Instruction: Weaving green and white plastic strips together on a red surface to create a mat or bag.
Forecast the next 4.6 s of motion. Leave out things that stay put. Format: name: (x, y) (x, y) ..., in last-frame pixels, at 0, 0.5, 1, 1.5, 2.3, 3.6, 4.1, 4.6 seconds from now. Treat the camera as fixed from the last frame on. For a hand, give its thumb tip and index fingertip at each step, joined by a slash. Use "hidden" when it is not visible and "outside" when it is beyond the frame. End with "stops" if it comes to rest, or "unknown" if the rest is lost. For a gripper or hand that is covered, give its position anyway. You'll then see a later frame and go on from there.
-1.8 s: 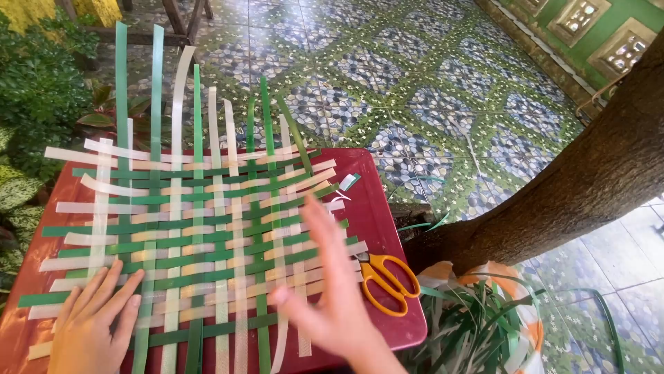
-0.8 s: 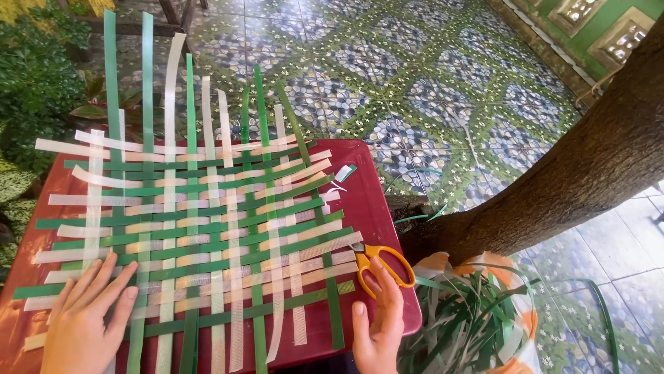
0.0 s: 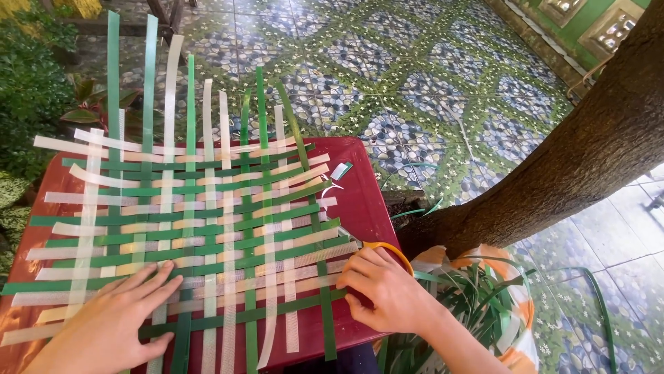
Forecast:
woven green and white strip mat: (187, 220) (182, 224) (180, 220) (176, 216) (172, 199) (158, 213) stops
long green plastic strip: hidden hidden hidden hidden hidden (389, 297) (262, 333) (222, 281)
left hand: (176, 339)/(182, 279) (179, 333)/(181, 280) (182, 327)/(183, 274) (169, 321)/(175, 269) (162, 309)/(161, 265) (273, 336)/(276, 287) (235, 348)/(245, 344) (59, 282)/(86, 278)
right hand: (346, 296)/(339, 290) (347, 288)/(335, 277) (350, 275)/(341, 258) (362, 290)/(358, 271) (440, 316)/(450, 299) (289, 320)/(332, 354) (260, 343)/(297, 336) (349, 292)/(367, 292)

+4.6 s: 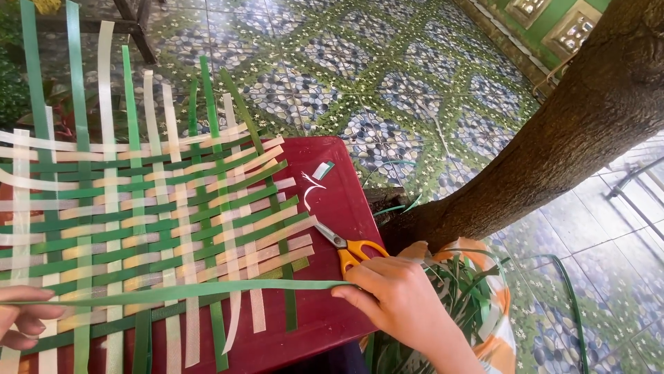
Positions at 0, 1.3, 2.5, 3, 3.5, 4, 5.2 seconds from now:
woven green and white strip mat: (133, 220) (133, 220) (81, 219) (56, 208) (23, 199) (21, 260) (4, 269)
long green plastic strip: (202, 289) (351, 286) (257, 359) (237, 345) (311, 276) (351, 248) (322, 188)
left hand: (20, 301)/(50, 294) outside/(221, 357) (169, 285)/(160, 244) (154, 269)/(143, 230) (136, 237)/(119, 210) (168, 276)/(137, 252) (164, 317)/(143, 273)
right hand: (334, 293)/(352, 291) (387, 262)/(380, 222) outside/(254, 368) (231, 357)/(222, 327) (319, 291)/(310, 284) (352, 250)/(361, 261) (329, 191)/(334, 210)

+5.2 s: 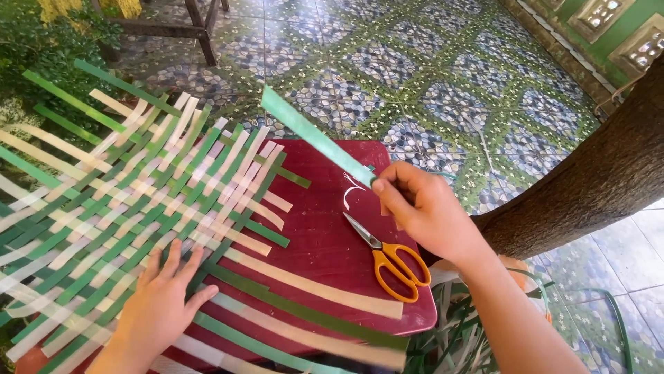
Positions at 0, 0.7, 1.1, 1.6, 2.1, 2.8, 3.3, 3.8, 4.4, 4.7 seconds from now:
woven green and white strip mat: (114, 220) (130, 246) (135, 246) (135, 251) (138, 249) stops
long green plastic strip: (371, 182) (368, 271) (370, 280) (339, 272) (337, 273) (333, 286) (329, 284) (323, 278) (322, 288) (328, 289)
left hand: (215, 287)/(201, 246) (240, 303)/(229, 287) (250, 273)/(234, 267) (243, 272)/(237, 265) (245, 274)/(239, 263) (245, 281)/(228, 251) (232, 266)/(220, 259) (228, 269)/(218, 259) (225, 271)/(213, 244) (225, 271)/(225, 250)
right hand: (378, 185)/(381, 203) (331, 269)/(352, 281) (318, 266)/(348, 285) (313, 259)/(347, 273) (312, 257)/(343, 276) (300, 268)/(329, 288) (301, 273)/(328, 289) (294, 265)/(314, 285) (280, 271)/(302, 286) (324, 274)/(343, 297)

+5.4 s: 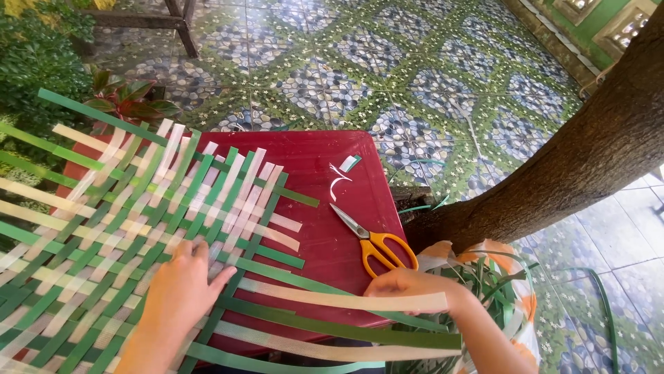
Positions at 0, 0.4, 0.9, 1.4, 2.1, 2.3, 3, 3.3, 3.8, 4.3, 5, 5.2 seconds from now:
long green plastic strip: (327, 290) (338, 279) (324, 293) (321, 298) (324, 303) (323, 299) (307, 293) (305, 289) (301, 297) (301, 287) stops
left hand: (235, 271)/(204, 249) (233, 269)/(202, 245) (233, 276)/(184, 230) (195, 257)/(189, 248) (195, 256)/(192, 261) (195, 257)/(192, 264) (190, 259)/(187, 265) (190, 255)/(187, 258) (199, 257)/(194, 260) (195, 263)/(193, 270) (190, 263)/(189, 276) (198, 263)/(194, 271)
right hand: (370, 300)/(365, 311) (366, 280)/(384, 289) (334, 298)/(321, 306) (332, 308)/(309, 310) (369, 329)/(344, 316) (326, 285)/(325, 297) (279, 297)/(269, 276) (282, 288)/(265, 269) (281, 297)/(264, 273) (279, 289)/(264, 271) (283, 287)/(267, 271) (282, 286)/(268, 275)

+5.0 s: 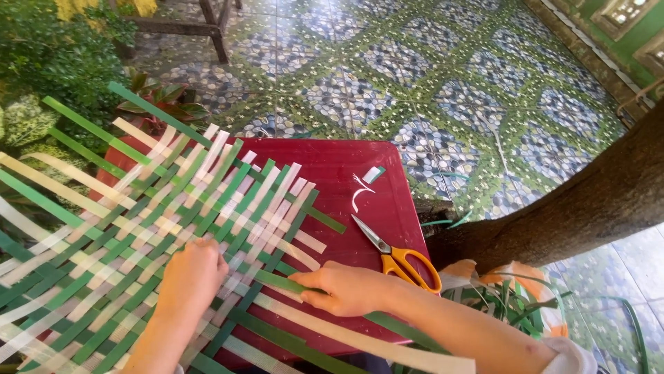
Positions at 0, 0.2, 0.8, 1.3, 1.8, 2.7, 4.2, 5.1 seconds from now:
left hand: (215, 264)/(212, 277) (222, 265)/(217, 272) (221, 264)/(217, 273) (221, 262)/(215, 267) (219, 262)/(215, 265) (214, 263)/(217, 255) (217, 262)/(216, 273) (218, 264)/(210, 264)
right hand: (305, 297)/(289, 279) (304, 297)/(290, 284) (299, 295)/(284, 278) (278, 309)/(259, 285) (253, 279)/(231, 256) (256, 281)/(228, 253) (280, 293)/(287, 285) (258, 283)/(236, 254)

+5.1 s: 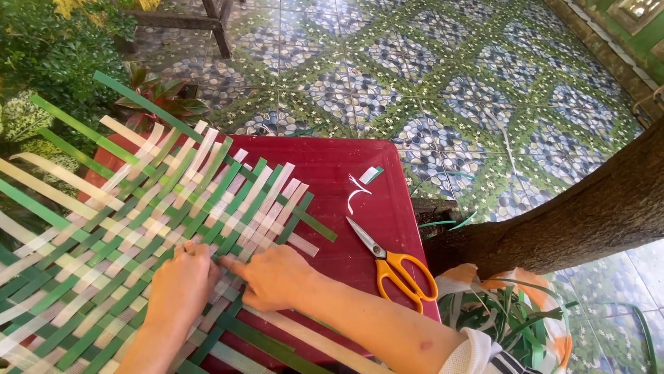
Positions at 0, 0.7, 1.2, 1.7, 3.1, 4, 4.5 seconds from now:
long green plastic strip: (309, 311) (312, 315) (311, 314) (307, 308) (306, 326) stops
right hand: (244, 289)/(223, 258) (255, 300)/(228, 258) (292, 311)/(262, 278) (281, 305)/(262, 281) (254, 305)/(217, 262) (255, 307)/(212, 261) (258, 308)/(212, 255)

